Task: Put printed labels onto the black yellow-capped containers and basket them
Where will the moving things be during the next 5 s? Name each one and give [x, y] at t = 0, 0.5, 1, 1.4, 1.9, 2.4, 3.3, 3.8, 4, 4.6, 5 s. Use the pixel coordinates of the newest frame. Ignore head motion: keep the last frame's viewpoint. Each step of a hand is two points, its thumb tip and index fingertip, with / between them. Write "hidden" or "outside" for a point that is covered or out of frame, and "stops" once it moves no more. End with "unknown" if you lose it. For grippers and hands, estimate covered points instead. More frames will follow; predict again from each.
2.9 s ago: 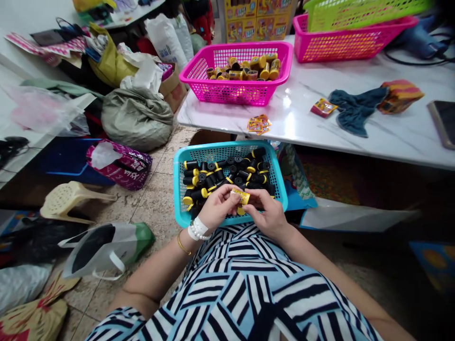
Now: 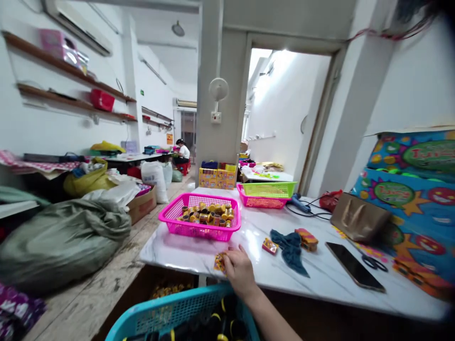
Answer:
printed yellow label sleeve: [223, 260] [215, 307] outside outside outside outside outside outside outside outside outside
right hand: [226, 256]/[219, 261] [206, 327]/[202, 318] outside outside outside outside [209, 338]/[217, 327] outside outside outside outside

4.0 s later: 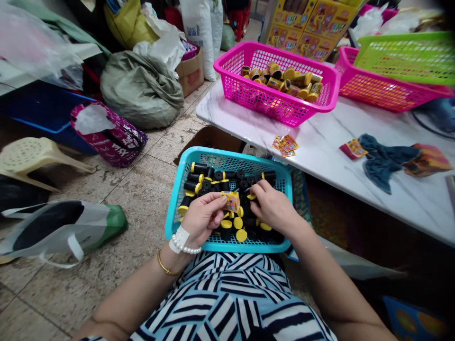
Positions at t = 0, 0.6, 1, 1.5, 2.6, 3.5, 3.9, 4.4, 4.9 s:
printed yellow label sleeve: [231, 201] [239, 198] [240, 202] [238, 212] [247, 212] [246, 214] [247, 211] [246, 214] [247, 195]
black container with yellow cap: [255, 197] [258, 198] [252, 202] [247, 212] [248, 212] [246, 214] [248, 212] [247, 214] [249, 196]
left hand: [231, 198]/[229, 199] [242, 198]/[240, 197] [237, 197]/[237, 200] [248, 206]/[246, 206] [247, 203]/[248, 210] [249, 200]/[239, 219] [248, 205]/[243, 210] [248, 202]/[245, 214] [239, 195]/[240, 206]
right hand: [254, 201]/[250, 196] [259, 203]/[261, 192] [250, 208]/[255, 199] [248, 220]/[251, 202] [251, 221]/[253, 210] [248, 223]/[249, 204] [253, 216]/[252, 207] [252, 218]/[255, 216] [252, 199]/[244, 191]

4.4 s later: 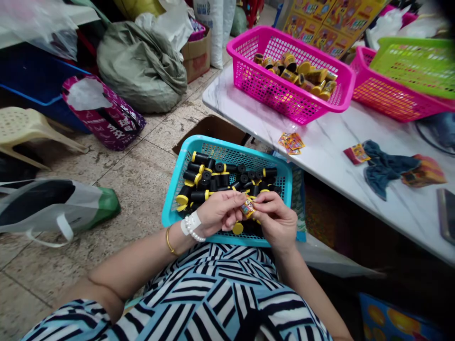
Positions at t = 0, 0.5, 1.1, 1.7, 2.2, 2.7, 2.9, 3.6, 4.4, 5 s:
printed yellow label sleeve: [247, 207] [249, 188] hidden hidden hidden hidden hidden hidden hidden hidden
black container with yellow cap: [248, 207] [251, 189] hidden hidden hidden hidden hidden hidden hidden hidden
printed yellow label sleeve: hidden hidden hidden [290, 148] [268, 172] [243, 207] [244, 206] [238, 201] [241, 199] [231, 199]
left hand: [251, 195]/[245, 207] [242, 188]/[240, 199] [230, 206]/[231, 211] [240, 206]/[239, 212] [256, 185]/[254, 193] [248, 202]/[245, 196] [249, 204]/[244, 199] [242, 191]/[239, 180] [229, 197]/[231, 202] [233, 201]/[232, 202]
right hand: [252, 211]/[256, 210] [254, 193]/[247, 184] [282, 162]/[277, 161] [288, 158]/[289, 147] [267, 185]/[262, 178] [246, 202]/[246, 199] [254, 191]/[257, 196] [241, 191]/[237, 197] [251, 193]/[249, 206] [238, 200]/[234, 203]

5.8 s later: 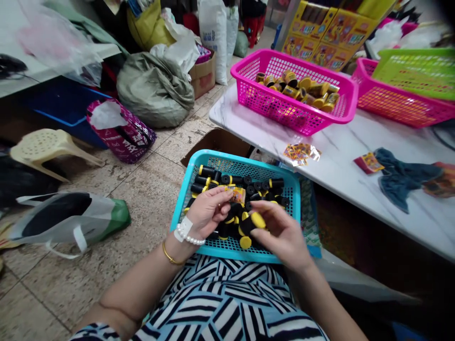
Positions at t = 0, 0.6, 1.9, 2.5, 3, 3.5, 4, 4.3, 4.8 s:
printed yellow label sleeve: [237, 196] [247, 197] [247, 202] [252, 203] [251, 205] [262, 208] [251, 214] stops
black container with yellow cap: [252, 223] [263, 200] [263, 206] [276, 207] [266, 209] [274, 212] [255, 215] stops
left hand: [237, 194]/[235, 195] [248, 194]/[243, 197] [246, 198]/[246, 201] [250, 199]/[247, 200] [250, 199]/[248, 201] [250, 205]/[246, 192] [270, 220]/[264, 219] [255, 210]/[251, 218] [263, 220]/[260, 205]
right hand: [251, 228]/[252, 204] [265, 201]/[268, 195] [258, 211]/[270, 201] [275, 211]/[283, 201] [262, 215]/[273, 205] [265, 218]/[280, 206] [263, 225]/[261, 210] [265, 228]/[267, 213] [265, 228]/[267, 217]

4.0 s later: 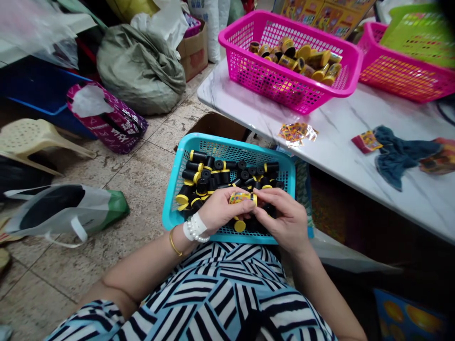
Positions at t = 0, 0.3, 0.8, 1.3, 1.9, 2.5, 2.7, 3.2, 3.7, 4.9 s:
printed yellow label sleeve: [241, 199] [246, 201] [244, 200] [248, 205] [246, 220] [248, 203] [245, 200] [243, 204] hidden hidden
black container with yellow cap: [246, 200] [249, 201] [248, 202] [251, 206] [246, 220] [249, 204] [246, 201] [244, 205] hidden hidden
left hand: [260, 204]/[255, 203] [245, 194]/[243, 203] [253, 204]/[252, 190] [253, 211]/[258, 199] [257, 204]/[244, 219] [256, 194]/[252, 209] [254, 195]/[250, 206] [252, 196]/[250, 211] [242, 206]/[242, 215] [245, 198]/[238, 197]
right hand: [254, 209]/[252, 194] [256, 212]/[258, 197] [256, 212]/[257, 201] [257, 216]/[262, 204] [248, 229]/[247, 211] [254, 212]/[256, 207] [253, 207]/[254, 206] [244, 215]/[242, 199] [348, 57]/[367, 30] [248, 203]/[251, 204]

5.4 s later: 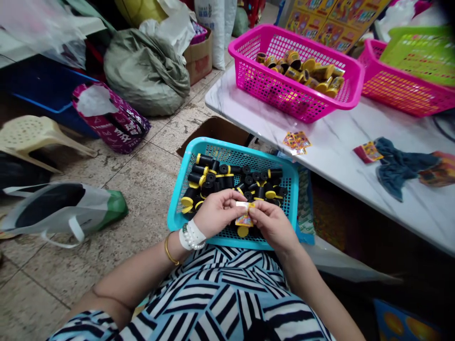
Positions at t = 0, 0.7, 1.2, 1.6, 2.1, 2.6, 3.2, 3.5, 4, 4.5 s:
printed yellow label sleeve: [245, 214] [248, 211] [245, 208] [243, 208] [241, 207] [234, 211] [238, 198] [246, 197] [245, 198] [243, 208]
black container with yellow cap: hidden hidden hidden hidden hidden hidden [275, 192] [265, 201] [259, 204] [249, 209]
left hand: [251, 208]/[247, 203] [244, 208]/[245, 211] [240, 208]/[240, 202] [237, 209]/[234, 205] [237, 212]/[237, 206] [233, 208]/[228, 211] [236, 193]/[235, 196] [245, 191]/[244, 194] [244, 189]/[245, 196] [258, 215]/[252, 212]
right hand: [250, 207]/[249, 214] [256, 205]/[248, 214] [252, 207]/[248, 212] [250, 209]/[246, 212] [246, 208]/[243, 212] [243, 206]/[236, 209] [268, 198]/[274, 186] [265, 208]/[268, 195] [256, 211]/[265, 199] [252, 218]/[256, 202]

